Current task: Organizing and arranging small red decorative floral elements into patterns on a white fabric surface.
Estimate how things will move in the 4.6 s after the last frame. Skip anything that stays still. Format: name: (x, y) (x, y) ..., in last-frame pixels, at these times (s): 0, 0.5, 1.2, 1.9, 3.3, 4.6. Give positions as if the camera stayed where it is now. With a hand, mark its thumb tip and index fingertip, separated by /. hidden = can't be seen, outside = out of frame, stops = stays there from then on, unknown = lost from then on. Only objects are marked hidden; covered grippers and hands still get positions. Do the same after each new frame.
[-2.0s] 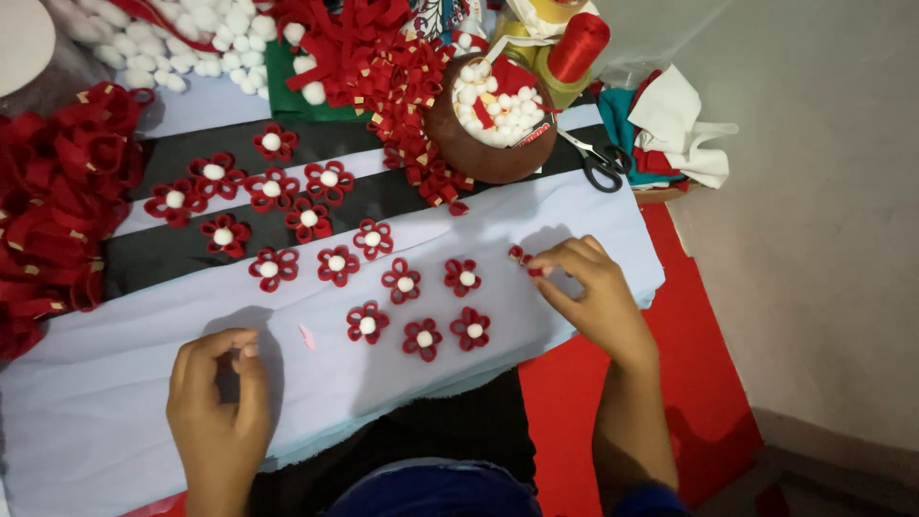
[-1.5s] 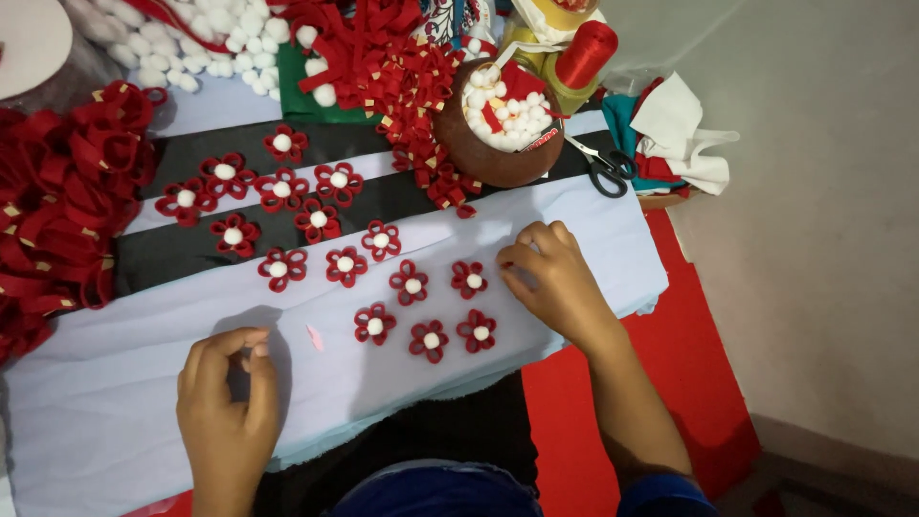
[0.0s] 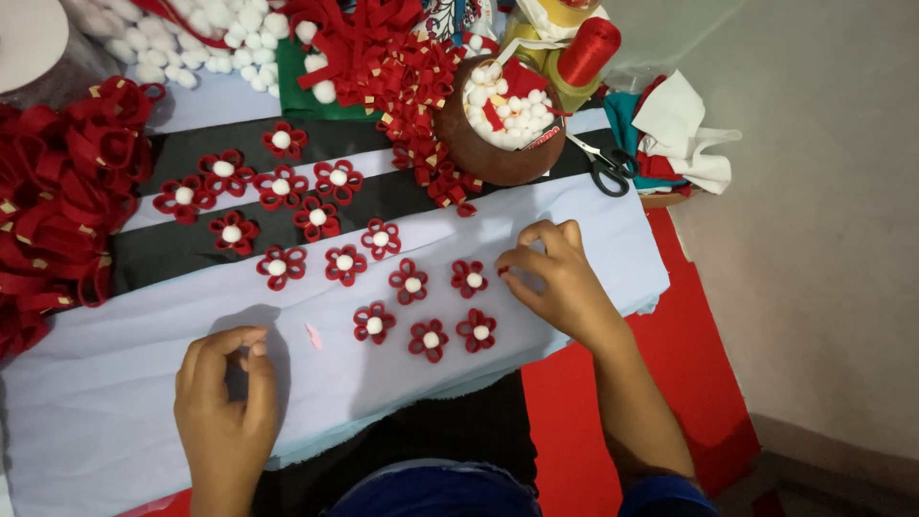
right hand: (503, 277)/(496, 267) (513, 269)/(504, 256) (512, 266)/(505, 255) (512, 269)/(504, 253) (554, 264)/(559, 250) (525, 265)/(513, 254)

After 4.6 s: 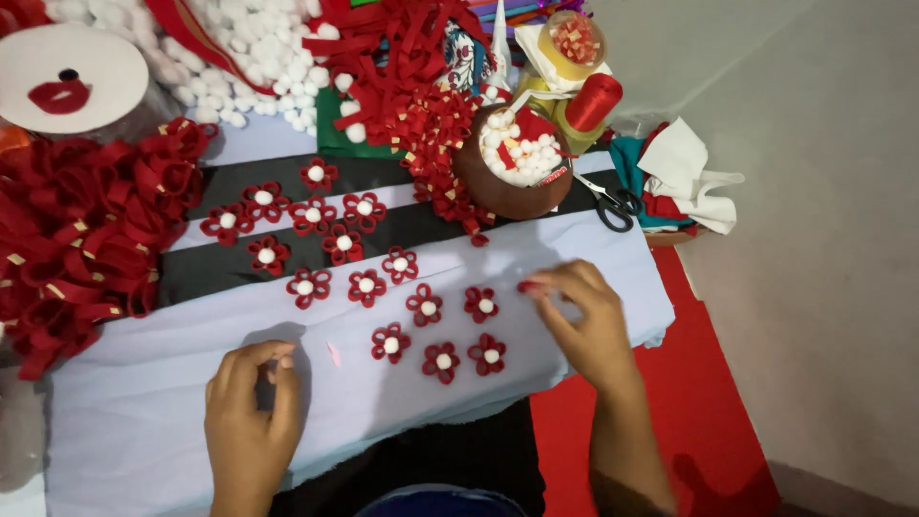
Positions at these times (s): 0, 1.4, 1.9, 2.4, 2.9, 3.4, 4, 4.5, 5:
small red ribbon loop petal: (528, 287) (544, 334) (542, 330) (540, 334) (534, 341) (534, 341) (539, 307) stops
right hand: (535, 292)/(524, 282) (542, 341)/(547, 330) (555, 345)/(548, 326) (542, 342)/(547, 331) (539, 348)/(535, 342) (539, 345)/(535, 339) (543, 311)/(540, 306) (538, 306)/(535, 300) (535, 310)/(541, 295)

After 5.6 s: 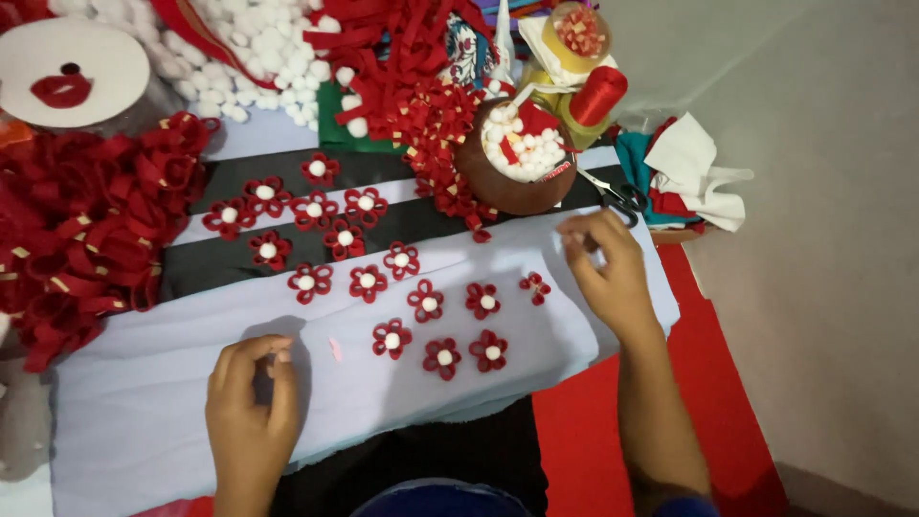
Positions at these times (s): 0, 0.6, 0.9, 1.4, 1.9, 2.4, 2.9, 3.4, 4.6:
right hand: (569, 235)/(558, 233) (450, 214)/(463, 207) (471, 195)/(460, 193) (463, 206)/(455, 212) (466, 186)/(455, 184) (458, 140)/(439, 132) (462, 118)/(458, 123) (442, 120)/(442, 120) (492, 181)/(486, 186)

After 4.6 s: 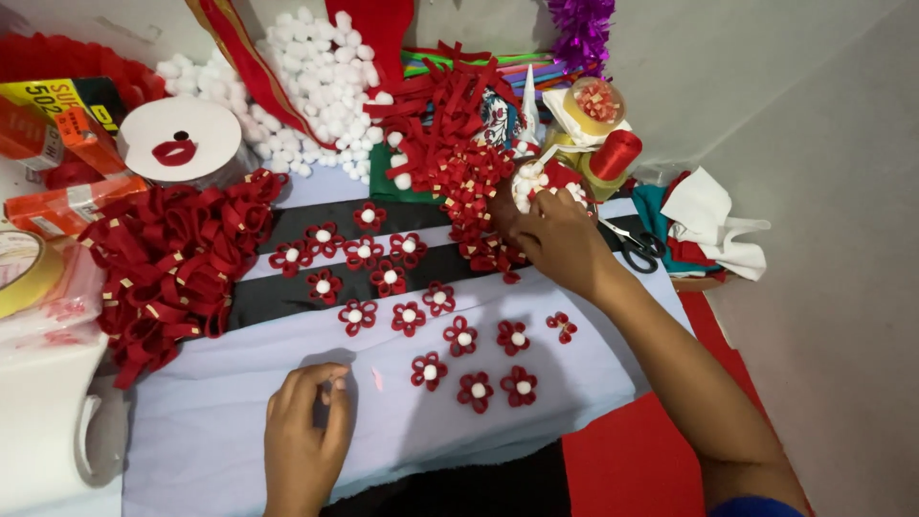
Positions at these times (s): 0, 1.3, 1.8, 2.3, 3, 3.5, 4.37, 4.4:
right hand: (522, 231)/(516, 236) (523, 249)/(533, 245) (514, 230)/(521, 235) (488, 192)/(488, 195) (465, 188)/(470, 183) (460, 185)/(459, 189) (467, 184)/(465, 183) (469, 186)/(467, 185)

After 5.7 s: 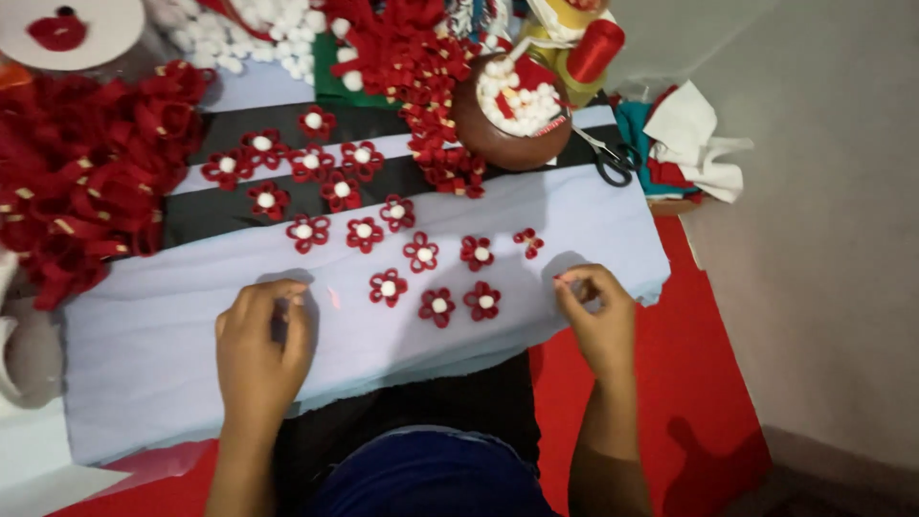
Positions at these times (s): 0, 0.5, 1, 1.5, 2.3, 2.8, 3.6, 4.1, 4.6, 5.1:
small red ribbon loop petal: (560, 281) (524, 276) (526, 284) (527, 283) (521, 274) (523, 271) (524, 243) stops
right hand: (556, 284)/(563, 280) (544, 285)/(545, 278) (525, 287)/(531, 287) (520, 287)/(534, 278) (518, 285)/(518, 280) (523, 277)/(522, 274) (523, 248)/(527, 243) (523, 249)/(528, 241) (525, 253)/(530, 242) (523, 249)/(524, 249)

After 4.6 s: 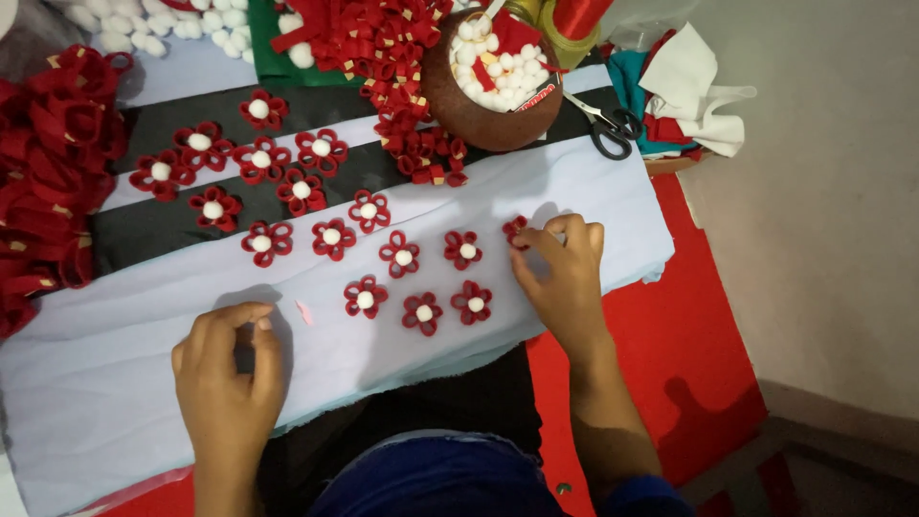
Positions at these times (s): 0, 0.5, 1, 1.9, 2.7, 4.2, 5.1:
left hand: (261, 331)/(270, 312) (260, 329)/(268, 313) (262, 329)/(269, 313) (261, 330)/(270, 311) (261, 331)/(267, 312) (256, 331)/(266, 314) (239, 333)/(216, 299)
right hand: (512, 249)/(517, 238) (509, 247)/(511, 246) (540, 246)/(543, 238) (519, 253)/(532, 236) (577, 129)/(575, 132) (516, 241)/(514, 218) (591, 224)/(587, 217)

